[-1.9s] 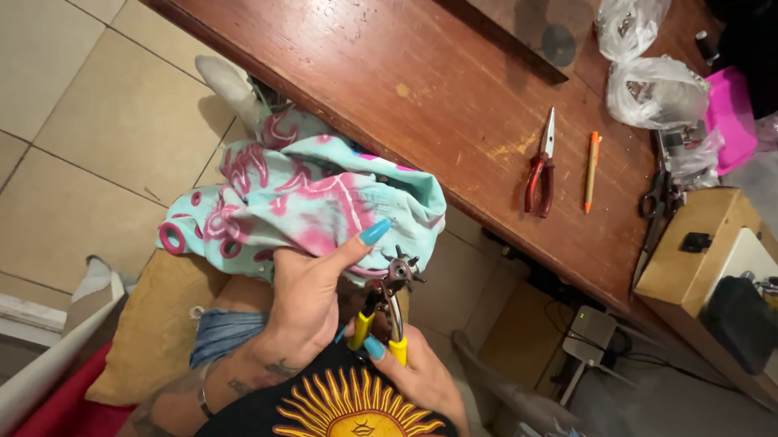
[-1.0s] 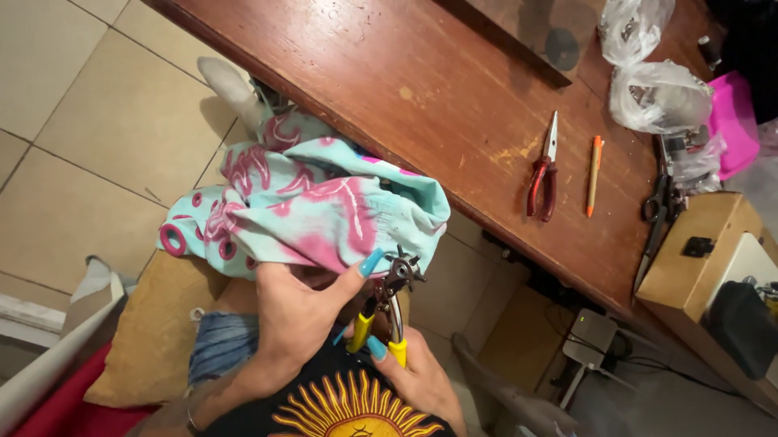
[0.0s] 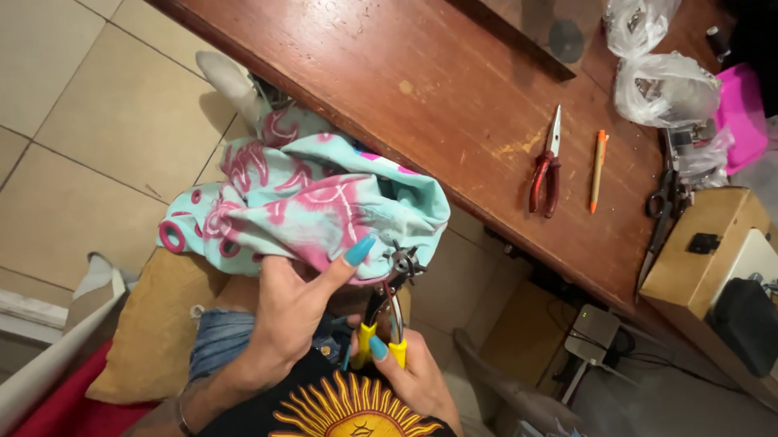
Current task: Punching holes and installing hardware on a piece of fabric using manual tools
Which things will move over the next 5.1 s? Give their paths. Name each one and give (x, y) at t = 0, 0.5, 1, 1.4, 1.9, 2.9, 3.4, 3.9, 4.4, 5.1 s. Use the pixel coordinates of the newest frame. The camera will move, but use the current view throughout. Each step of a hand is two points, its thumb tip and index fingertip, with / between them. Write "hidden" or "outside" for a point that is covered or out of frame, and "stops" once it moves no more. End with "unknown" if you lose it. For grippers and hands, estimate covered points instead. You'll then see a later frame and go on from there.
left hand: (362, 250)/(359, 251) (353, 243)/(334, 238) (367, 253)/(350, 233) (361, 254)/(346, 261) (361, 253)/(349, 251) (377, 247)/(361, 224) (390, 249)/(381, 238) (380, 242)/(380, 230) (392, 247)/(382, 221) (388, 245)/(370, 225)
right hand: (374, 343)/(350, 346) (371, 346)/(347, 350) (371, 343)/(350, 348) (371, 345)/(346, 342) (371, 345)/(348, 341) (359, 339)/(339, 330) (367, 336)/(367, 340) (366, 346)/(358, 340) (363, 345)/(346, 332) (366, 341)/(345, 328)

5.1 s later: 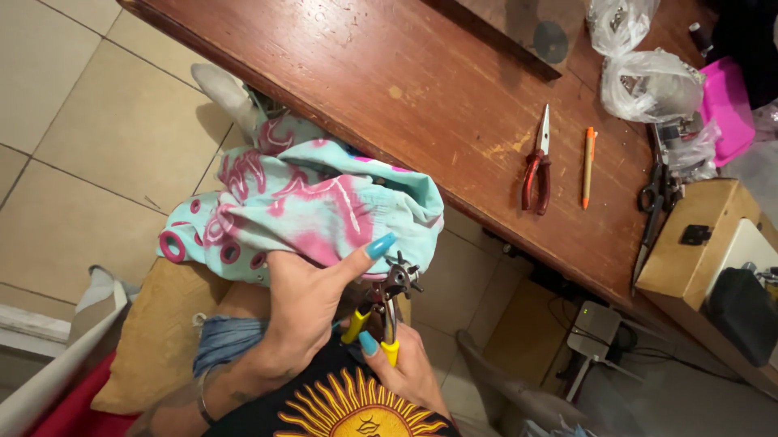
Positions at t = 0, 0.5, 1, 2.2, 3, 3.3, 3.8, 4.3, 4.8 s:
turquoise and pink patterned fabric: (310, 206) (307, 205) (304, 211) (300, 207) (297, 207) (294, 208) (297, 208) stops
left hand: (382, 244)/(364, 226) (355, 238)/(280, 209) (346, 237)/(301, 221) (353, 263)/(322, 261) (342, 274)/(295, 284) (339, 273)/(324, 242) (352, 267)/(341, 227) (355, 270)/(347, 228) (361, 266)/(355, 237)

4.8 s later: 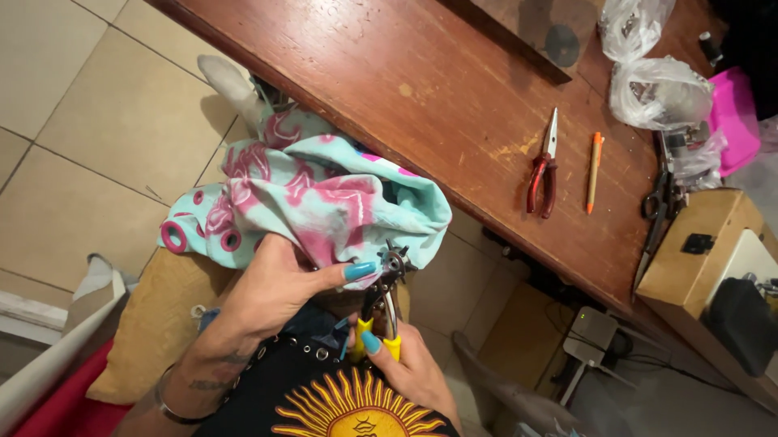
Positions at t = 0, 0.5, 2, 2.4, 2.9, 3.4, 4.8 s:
left hand: (371, 265)/(364, 236) (376, 273)/(370, 239) (380, 233)/(371, 212) (371, 235)/(357, 214) (367, 253)/(354, 236) (355, 254)/(316, 259) (353, 266)/(314, 260)
right hand: (368, 338)/(349, 335) (365, 325)/(375, 344) (367, 333)/(355, 323) (363, 335)/(344, 327) (363, 332)/(340, 327) (357, 336)/(332, 334) (362, 337)/(334, 318)

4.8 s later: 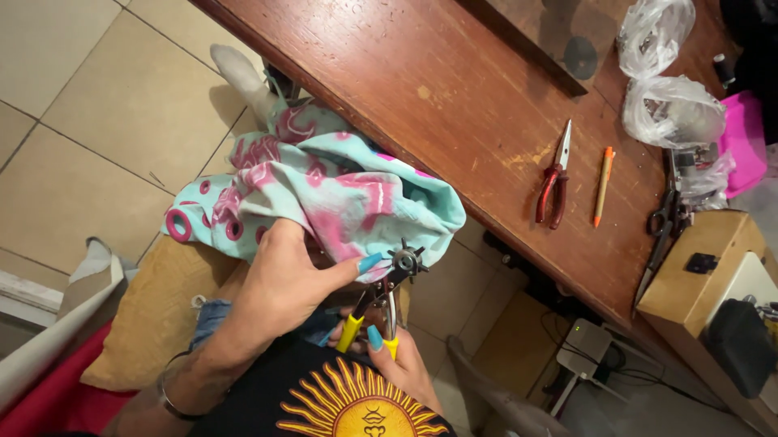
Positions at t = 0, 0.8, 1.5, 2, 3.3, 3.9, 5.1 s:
turquoise and pink patterned fabric: (322, 198) (327, 196) (331, 197) (331, 198) (336, 199) (341, 199) (351, 199)
yellow-handled rotary hole punch: (383, 300) (388, 297) (389, 301) (389, 307) (396, 304) (395, 306) (401, 309)
left hand: (366, 263)/(327, 255) (369, 266)/(325, 253) (374, 241)/(341, 252) (377, 241)/(354, 244) (382, 247)/(372, 240) (392, 236)/(379, 208) (390, 240)/(365, 196)
right hand: (372, 335)/(342, 314) (372, 329)/(350, 330) (374, 334)/(352, 336) (374, 336)/(351, 334) (372, 324)/(379, 337) (374, 332)/(358, 327) (388, 334)/(360, 326)

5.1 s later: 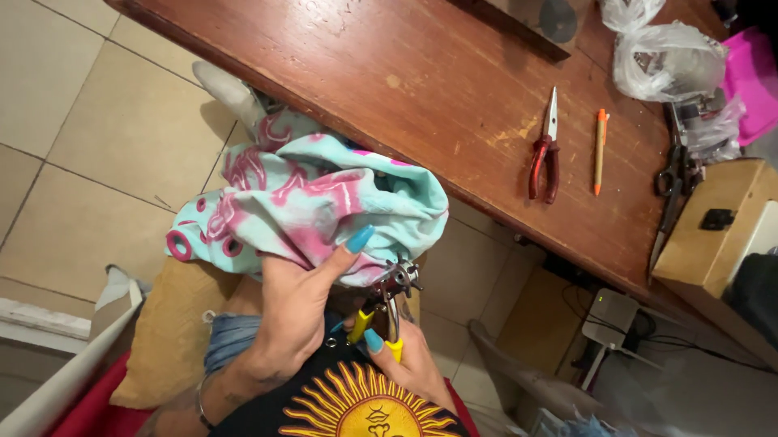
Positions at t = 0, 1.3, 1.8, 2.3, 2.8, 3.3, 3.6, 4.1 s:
turquoise and pink patterned fabric: (315, 204) (338, 236) (340, 249) (357, 246) (357, 231) (345, 228) (346, 219) (342, 215)
yellow-handled rotary hole punch: (385, 307) (522, 392) (510, 381) (464, 380) (409, 345) (407, 334) (404, 332) (411, 317)
left hand: (358, 240)/(331, 199) (319, 259)/(353, 229) (303, 256)/(372, 231) (334, 236)/(407, 216) (355, 223)/(404, 185) (366, 234)/(390, 201) (369, 230)/(396, 210) (398, 252)/(414, 246)
right hand: (371, 334)/(348, 328) outside/(466, 390) outside/(451, 378) (454, 434)/(417, 384) (401, 394)/(377, 372) (394, 377)/(374, 345) (390, 378)/(371, 343) (395, 353)/(371, 336)

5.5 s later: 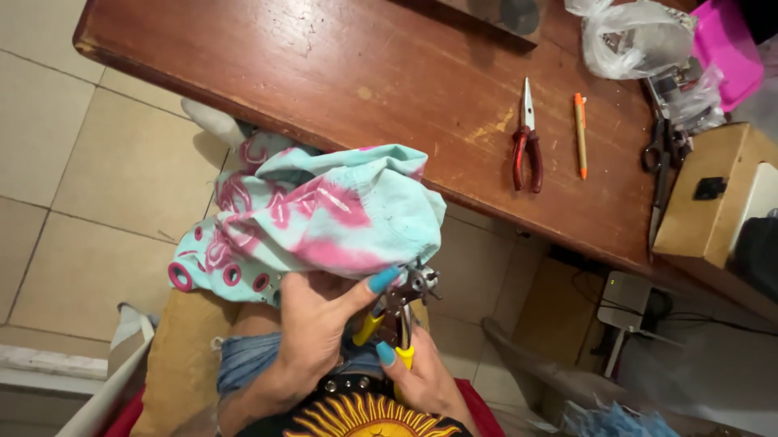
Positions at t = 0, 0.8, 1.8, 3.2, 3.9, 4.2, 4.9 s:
turquoise and pink patterned fabric: (315, 222) (310, 224) (296, 227) (352, 225) (357, 227) (348, 227) (330, 228)
yellow-handled rotary hole punch: (400, 311) (399, 310) (400, 311) (417, 309) (413, 307) stops
left hand: (390, 276)/(378, 248) (378, 286)/(364, 271) (376, 287)/(359, 257) (350, 244)/(379, 216) (404, 264)/(369, 232) (403, 273)/(386, 257) (384, 267)/(371, 244)
right hand: (382, 347)/(365, 323) (381, 337)/(378, 306) (377, 336)/(371, 296) (395, 334)/(385, 308) (398, 337)/(385, 294) (395, 332)/(392, 288) (388, 330)/(389, 300)

